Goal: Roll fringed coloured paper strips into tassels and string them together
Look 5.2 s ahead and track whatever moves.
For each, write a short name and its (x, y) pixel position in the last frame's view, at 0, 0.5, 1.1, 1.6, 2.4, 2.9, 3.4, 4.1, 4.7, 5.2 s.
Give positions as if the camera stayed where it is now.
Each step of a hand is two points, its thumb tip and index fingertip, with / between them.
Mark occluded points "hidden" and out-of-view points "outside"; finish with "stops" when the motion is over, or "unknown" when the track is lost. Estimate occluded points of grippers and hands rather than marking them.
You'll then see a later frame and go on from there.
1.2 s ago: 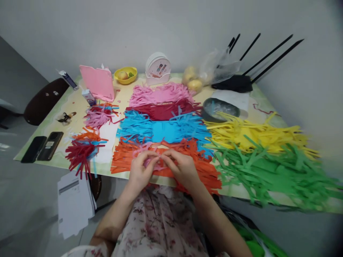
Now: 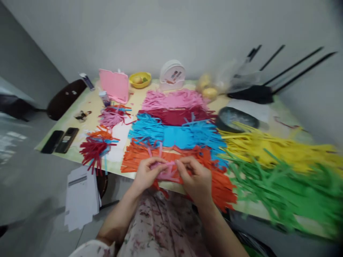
pink paper tassel: (167, 170) (52, 160) (89, 151) hidden hidden hidden hidden hidden hidden (94, 150)
yellow fringed paper strip: hidden hidden hidden hidden hidden hidden hidden (296, 139) (318, 118) (214, 82)
left hand: (168, 165)/(168, 164) (73, 148)/(78, 145) (107, 143)/(106, 141) (290, 156)/(283, 158) (273, 149)/(270, 149) (274, 149)/(267, 149) (280, 150)/(270, 149) (289, 143)/(276, 141) (312, 98)/(308, 99) (187, 94)/(185, 97)
right hand: (175, 161)/(175, 167) (162, 169)/(161, 164) (188, 169)/(185, 165) (331, 162)/(319, 154) outside (317, 154)/(307, 153) (296, 153)/(287, 154) (306, 143)/(299, 143) (288, 132)/(291, 129) (326, 142)/(318, 135)

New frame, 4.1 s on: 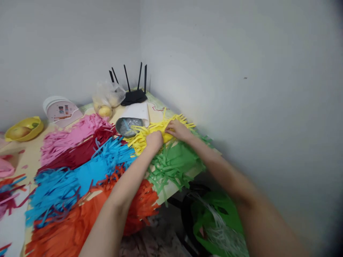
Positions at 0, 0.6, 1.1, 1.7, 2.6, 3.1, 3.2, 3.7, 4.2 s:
yellow fringed paper strip: (163, 131) (149, 125) (53, 148) (56, 222) (55, 238) (57, 237) (55, 241) (63, 238) (65, 237)
left hand: (161, 135)/(158, 136) (138, 116)/(139, 116) (28, 176)/(30, 178) (51, 229)/(53, 215) outside (39, 250)/(48, 244) (42, 246)/(44, 249) (45, 247)/(44, 256) (37, 248)/(44, 246)
right hand: (166, 131)/(166, 132) (160, 126)/(161, 123) (157, 140)/(154, 137) (66, 218)/(63, 220) (84, 216)/(72, 232) (81, 219)/(66, 239) (82, 224)/(66, 235) (72, 229)/(84, 227) (82, 226)/(85, 220)

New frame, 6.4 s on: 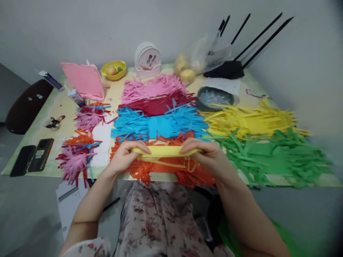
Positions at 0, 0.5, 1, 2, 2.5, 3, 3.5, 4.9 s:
yellow fringed paper strip: (165, 151) (164, 149) (163, 151) (164, 152) (164, 152) (164, 151) (164, 151) (157, 150)
left hand: (140, 153)/(149, 154) (150, 150)/(144, 151) (150, 148)/(147, 149) (151, 154)/(154, 148) (149, 156)/(153, 159) (154, 150)/(152, 153) (150, 154)/(154, 156) (153, 146)/(159, 144)
right hand: (186, 151)/(180, 155) (180, 149)/(177, 148) (180, 150)/(178, 150) (177, 152)/(174, 151) (177, 152)/(175, 151) (178, 151)/(176, 151) (179, 152)/(176, 153) (157, 151)/(155, 152)

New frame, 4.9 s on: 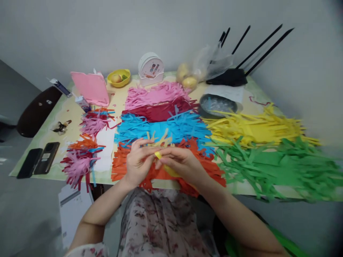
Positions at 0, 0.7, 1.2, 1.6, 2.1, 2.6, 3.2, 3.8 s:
yellow fringed paper strip: (159, 156) (155, 153) (154, 152) (151, 167) (145, 174) (151, 174) (154, 176) (150, 187)
left hand: (155, 152)/(161, 151) (143, 143)/(146, 145) (153, 145)/(153, 146) (156, 159)/(156, 158) (157, 166)/(158, 167) (159, 167)/(155, 169) (161, 169)/(160, 166) (157, 182)/(154, 182)
right hand: (160, 158)/(157, 158) (205, 99)/(206, 100) (205, 102)/(204, 101) (161, 159)/(161, 159) (159, 164)/(160, 165) (160, 163)/(160, 167) (163, 167)/(163, 167) (156, 180)/(157, 182)

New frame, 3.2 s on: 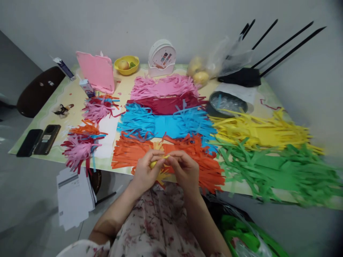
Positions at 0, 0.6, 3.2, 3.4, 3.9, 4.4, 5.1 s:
yellow fringed paper strip: (160, 163) (157, 174) (94, 114) stops
left hand: (164, 159)/(164, 157) (159, 171)/(156, 171) (277, 134)/(275, 133) (276, 136)/(273, 131) (269, 132)/(261, 128) (272, 131)/(266, 129) (273, 119)/(270, 120)
right hand: (167, 158)/(166, 158) (159, 169)/(159, 172) (288, 153)/(272, 144) (331, 124)/(306, 123) (277, 134)/(273, 129) (277, 129)/(278, 128) (289, 122)/(282, 122)

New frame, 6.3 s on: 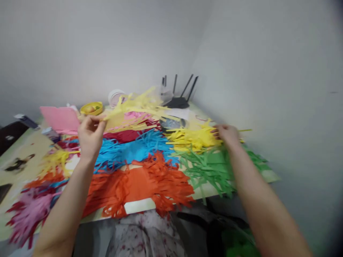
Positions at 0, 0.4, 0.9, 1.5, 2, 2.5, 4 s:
yellow fringed paper strip: (129, 113) (113, 176) (123, 185) (126, 188) (131, 183) (128, 183) (129, 186)
left hand: (108, 123)/(107, 123) (105, 191)/(111, 189) (108, 195)/(113, 193) (110, 194)/(117, 186) (109, 186)/(119, 175) (106, 191)/(114, 188) (113, 186)/(116, 184)
right hand: (209, 122)/(205, 122) (123, 188)/(112, 182) (134, 191)/(134, 196) (142, 191)/(132, 189) (150, 182)/(139, 177) (144, 179)/(139, 186) (140, 187)/(139, 178)

